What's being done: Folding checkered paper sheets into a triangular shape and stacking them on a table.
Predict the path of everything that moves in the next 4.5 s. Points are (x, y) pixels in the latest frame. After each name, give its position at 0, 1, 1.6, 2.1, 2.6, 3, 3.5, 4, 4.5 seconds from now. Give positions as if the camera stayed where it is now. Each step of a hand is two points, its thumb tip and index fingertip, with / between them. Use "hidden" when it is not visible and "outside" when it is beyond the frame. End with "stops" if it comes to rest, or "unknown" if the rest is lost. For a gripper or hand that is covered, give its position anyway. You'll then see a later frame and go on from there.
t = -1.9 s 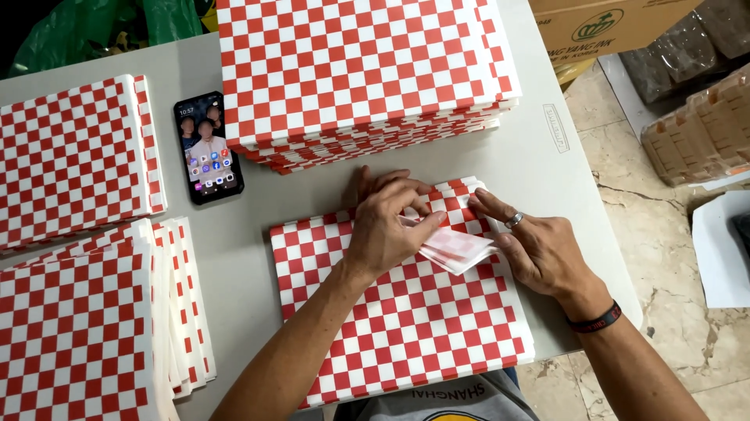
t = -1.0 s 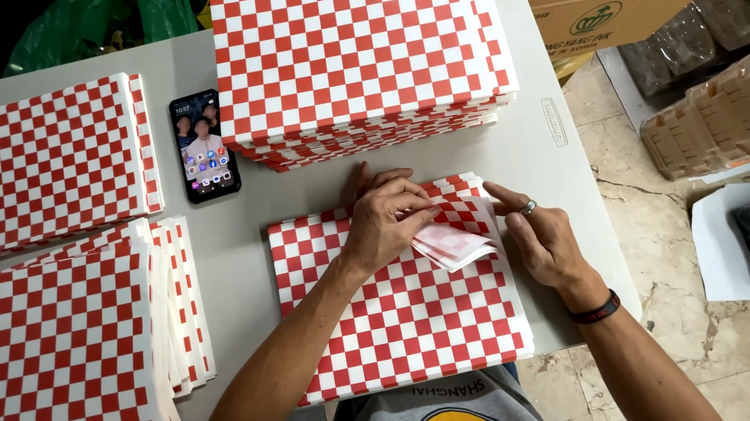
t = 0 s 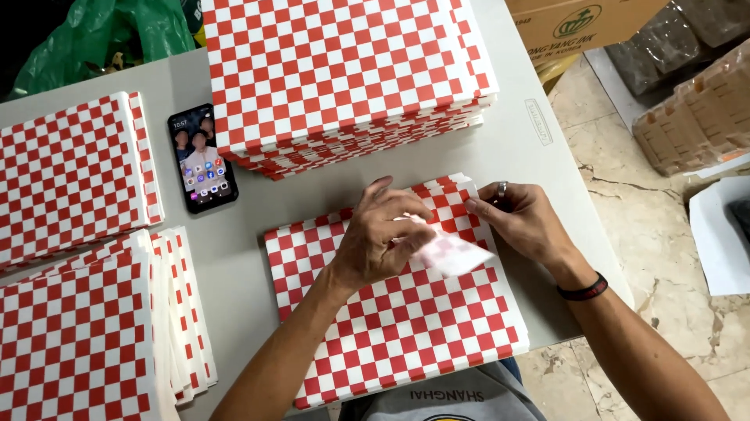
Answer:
left hand: (435, 237)/(428, 242) (421, 234)/(418, 230) (409, 213)/(401, 240) (420, 218)/(399, 226) (423, 223)/(416, 207) (416, 223)/(416, 221) (419, 218)/(394, 234) (421, 226)/(417, 209) (421, 221)/(398, 232)
right hand: (468, 202)/(466, 208) (472, 205)/(466, 208) (489, 223)/(455, 194) (479, 234)/(449, 199) (529, 205)/(497, 163) (526, 203)/(495, 165) (487, 216)/(464, 181) (517, 216)/(490, 167) (479, 223)/(456, 183)

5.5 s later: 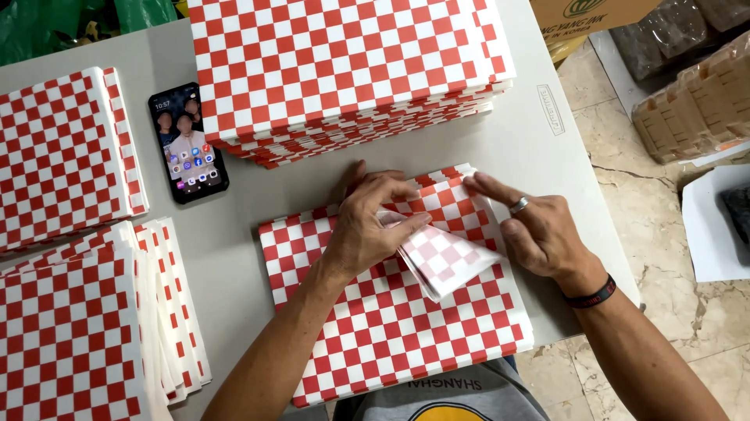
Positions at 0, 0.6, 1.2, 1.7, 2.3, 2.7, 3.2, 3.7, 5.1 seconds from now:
red-and-white checkered paper sheets: (403, 287) (404, 287) (405, 291) (431, 284) (402, 283) (405, 284) stops
left hand: (431, 221)/(417, 194) (429, 216)/(406, 221) (422, 212)/(402, 227) (430, 224)/(418, 190) (428, 214)/(411, 221) (430, 213)/(419, 187) (433, 211)/(410, 221) (431, 213)/(424, 203) (434, 216)/(423, 205)
right hand: (506, 222)/(479, 172) (489, 223)/(464, 178) (488, 214)/(474, 182) (515, 226)/(489, 178) (497, 213)/(471, 175) (526, 208)/(497, 159) (498, 208)/(473, 166) (514, 212)/(488, 165) (496, 229)/(473, 184)

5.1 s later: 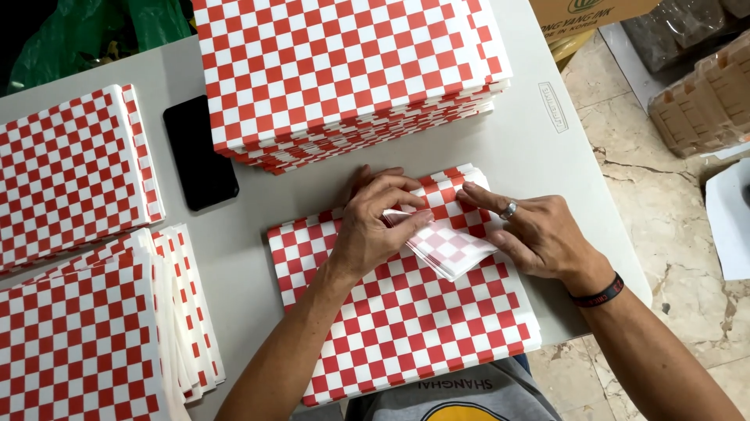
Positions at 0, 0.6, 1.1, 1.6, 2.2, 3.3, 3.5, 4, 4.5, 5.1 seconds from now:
left hand: (432, 218)/(422, 208) (421, 213)/(423, 199) (431, 215)/(431, 199) (436, 226)/(417, 216) (438, 226)/(428, 200) (417, 206)/(429, 175) (413, 203)/(433, 195) (433, 220)/(410, 223) (431, 220)/(423, 184) (430, 217)/(412, 218)
right hand: (494, 229)/(471, 185) (477, 209)/(478, 215) (473, 207)/(483, 218) (475, 206)/(489, 217) (478, 207)/(481, 215) (494, 220)/(463, 196) (471, 247)/(452, 216) (496, 217)/(471, 175) (509, 211)/(494, 163) (487, 235)/(455, 186)

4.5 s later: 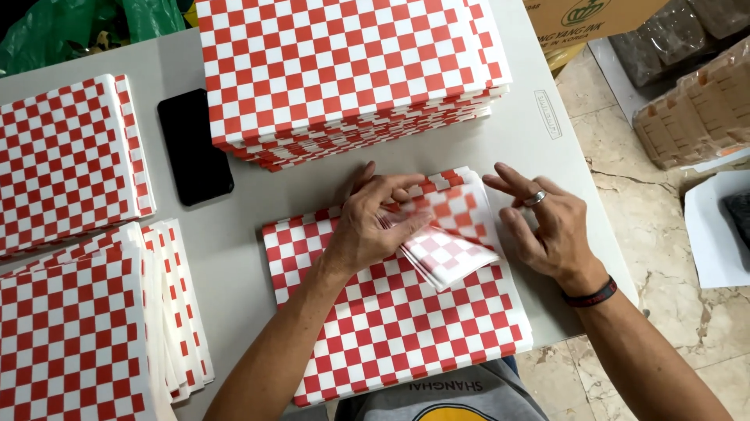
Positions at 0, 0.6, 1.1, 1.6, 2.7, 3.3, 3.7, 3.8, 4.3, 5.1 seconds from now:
left hand: (430, 221)/(423, 185) (428, 218)/(410, 219) (427, 215)/(409, 230) (427, 214)/(409, 222) (426, 213)/(414, 213) (430, 221)/(419, 195) (424, 208)/(409, 226) (429, 211)/(409, 224) (427, 207)/(413, 215) (431, 217)/(418, 202)
right hand: (507, 214)/(494, 166) (485, 236)/(455, 188) (488, 207)/(460, 161) (489, 232)/(463, 179) (506, 219)/(478, 165) (505, 221)/(480, 164) (497, 219)/(474, 166) (493, 224)/(471, 170) (507, 217)/(480, 164) (508, 219)/(482, 163)

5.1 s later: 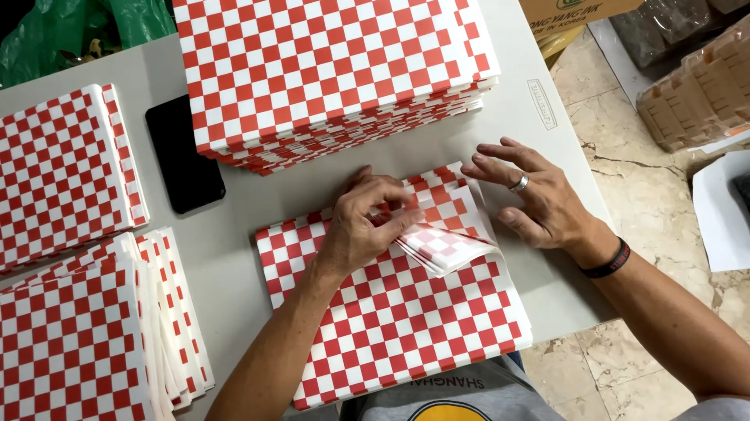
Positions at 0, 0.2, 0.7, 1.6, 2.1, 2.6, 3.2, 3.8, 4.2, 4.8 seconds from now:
left hand: (423, 216)/(409, 201) (417, 211)/(406, 224) (423, 215)/(408, 212) (421, 214)/(413, 203) (420, 214)/(413, 208) (417, 210)/(429, 197) (417, 210)/(432, 197) (402, 194)/(408, 226) (426, 218)/(411, 211) (407, 205)/(395, 229)
right hand: (501, 215)/(473, 158) (498, 217)/(469, 161) (490, 230)/(461, 170) (489, 228)/(463, 169) (465, 224)/(458, 198) (493, 199)/(465, 198) (487, 198)/(472, 203) (504, 221)/(465, 178) (484, 223)/(453, 177) (478, 209)/(456, 172)

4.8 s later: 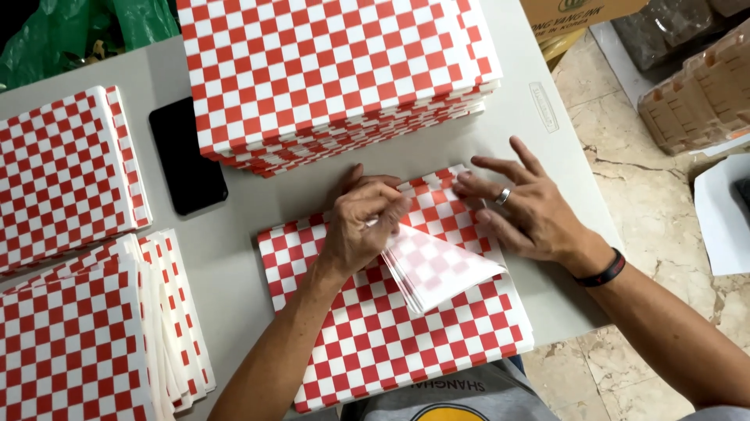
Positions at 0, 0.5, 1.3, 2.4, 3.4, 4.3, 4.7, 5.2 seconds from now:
red-and-white checkered paper sheets: (401, 290) (401, 287) (402, 289) (402, 289) (390, 286) (395, 278) (405, 273) (387, 283)
left hand: (408, 208)/(396, 232) (421, 215)/(410, 196) (422, 212)/(407, 203) (416, 209)/(408, 224) (425, 216)/(411, 204) (409, 221)/(416, 209) (417, 217)/(422, 196) (385, 223)/(414, 211)
right hand: (479, 212)/(456, 175) (503, 207)/(474, 163) (501, 209)/(472, 164) (492, 206)/(462, 166) (513, 220)/(472, 164) (367, 368)/(358, 347) (327, 316)/(326, 319) (440, 403)/(406, 357)

